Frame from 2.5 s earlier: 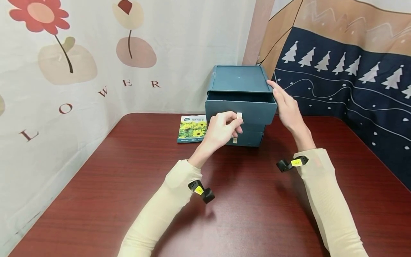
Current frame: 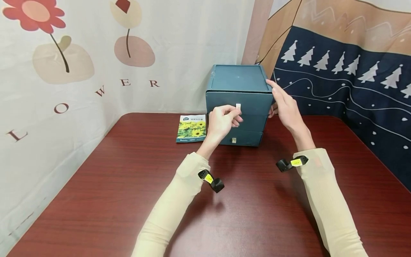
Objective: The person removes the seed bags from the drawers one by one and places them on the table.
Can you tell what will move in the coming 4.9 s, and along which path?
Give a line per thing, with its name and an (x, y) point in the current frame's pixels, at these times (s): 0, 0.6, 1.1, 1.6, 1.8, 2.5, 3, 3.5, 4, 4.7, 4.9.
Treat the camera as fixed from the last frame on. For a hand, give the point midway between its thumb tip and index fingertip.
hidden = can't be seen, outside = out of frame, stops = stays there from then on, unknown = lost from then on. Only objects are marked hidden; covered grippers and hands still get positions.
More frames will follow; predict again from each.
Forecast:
left hand: (235, 111) (236, 109) (237, 108) (237, 108) (237, 108) (231, 105) (230, 106) (228, 106) (226, 109) (224, 113) (224, 114)

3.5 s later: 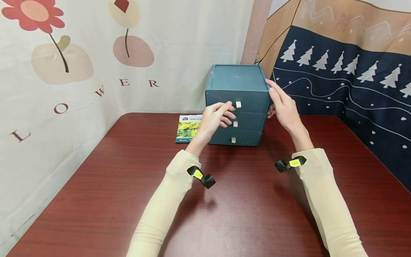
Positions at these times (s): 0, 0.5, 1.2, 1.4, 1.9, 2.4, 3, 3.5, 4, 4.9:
left hand: (228, 106) (225, 109) (223, 113) (223, 114) (225, 118) (228, 123) (232, 126) (233, 127) (233, 128) (233, 131)

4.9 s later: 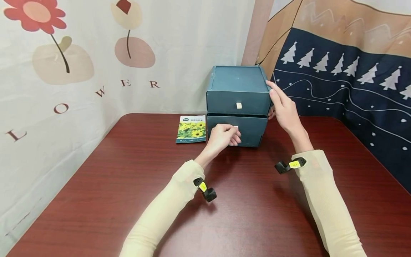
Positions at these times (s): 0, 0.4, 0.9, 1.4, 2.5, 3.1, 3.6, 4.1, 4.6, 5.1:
teal plastic drawer with cream pull tab: (239, 126) (239, 128) (238, 130) (238, 132) (239, 135) (239, 137) (238, 138) (239, 140) (239, 142) (239, 144)
left hand: (234, 132) (234, 134) (234, 137) (234, 139) (235, 144) (234, 147) (234, 149) (234, 151) (235, 154) (235, 157)

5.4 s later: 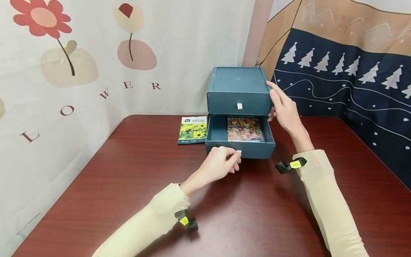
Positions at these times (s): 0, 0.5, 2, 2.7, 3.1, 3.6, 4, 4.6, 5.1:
left hand: (236, 160) (236, 163) (236, 168) (233, 168) (233, 159) (232, 150) (232, 147) (230, 139) (230, 134)

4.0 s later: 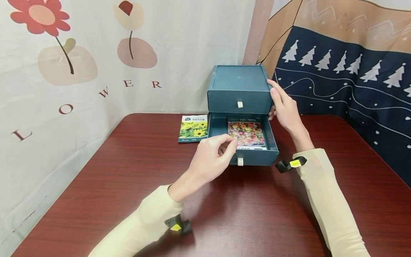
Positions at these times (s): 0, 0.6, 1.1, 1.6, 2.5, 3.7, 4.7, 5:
left hand: (232, 145) (230, 138) (230, 133) (231, 129) (233, 122) (232, 124) (230, 130) (229, 133)

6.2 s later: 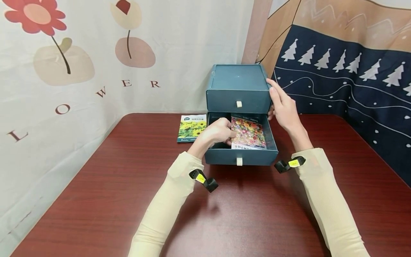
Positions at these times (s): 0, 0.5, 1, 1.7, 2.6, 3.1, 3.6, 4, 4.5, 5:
seed packet with multicolored flowers: (248, 134) (246, 132) (247, 131) (248, 130) (247, 131) (244, 134) (243, 137) (241, 137) (236, 136) (228, 132)
left hand: (229, 135) (228, 131) (228, 129) (228, 128) (227, 128) (223, 130) (222, 130) (221, 129) (216, 128) (207, 124)

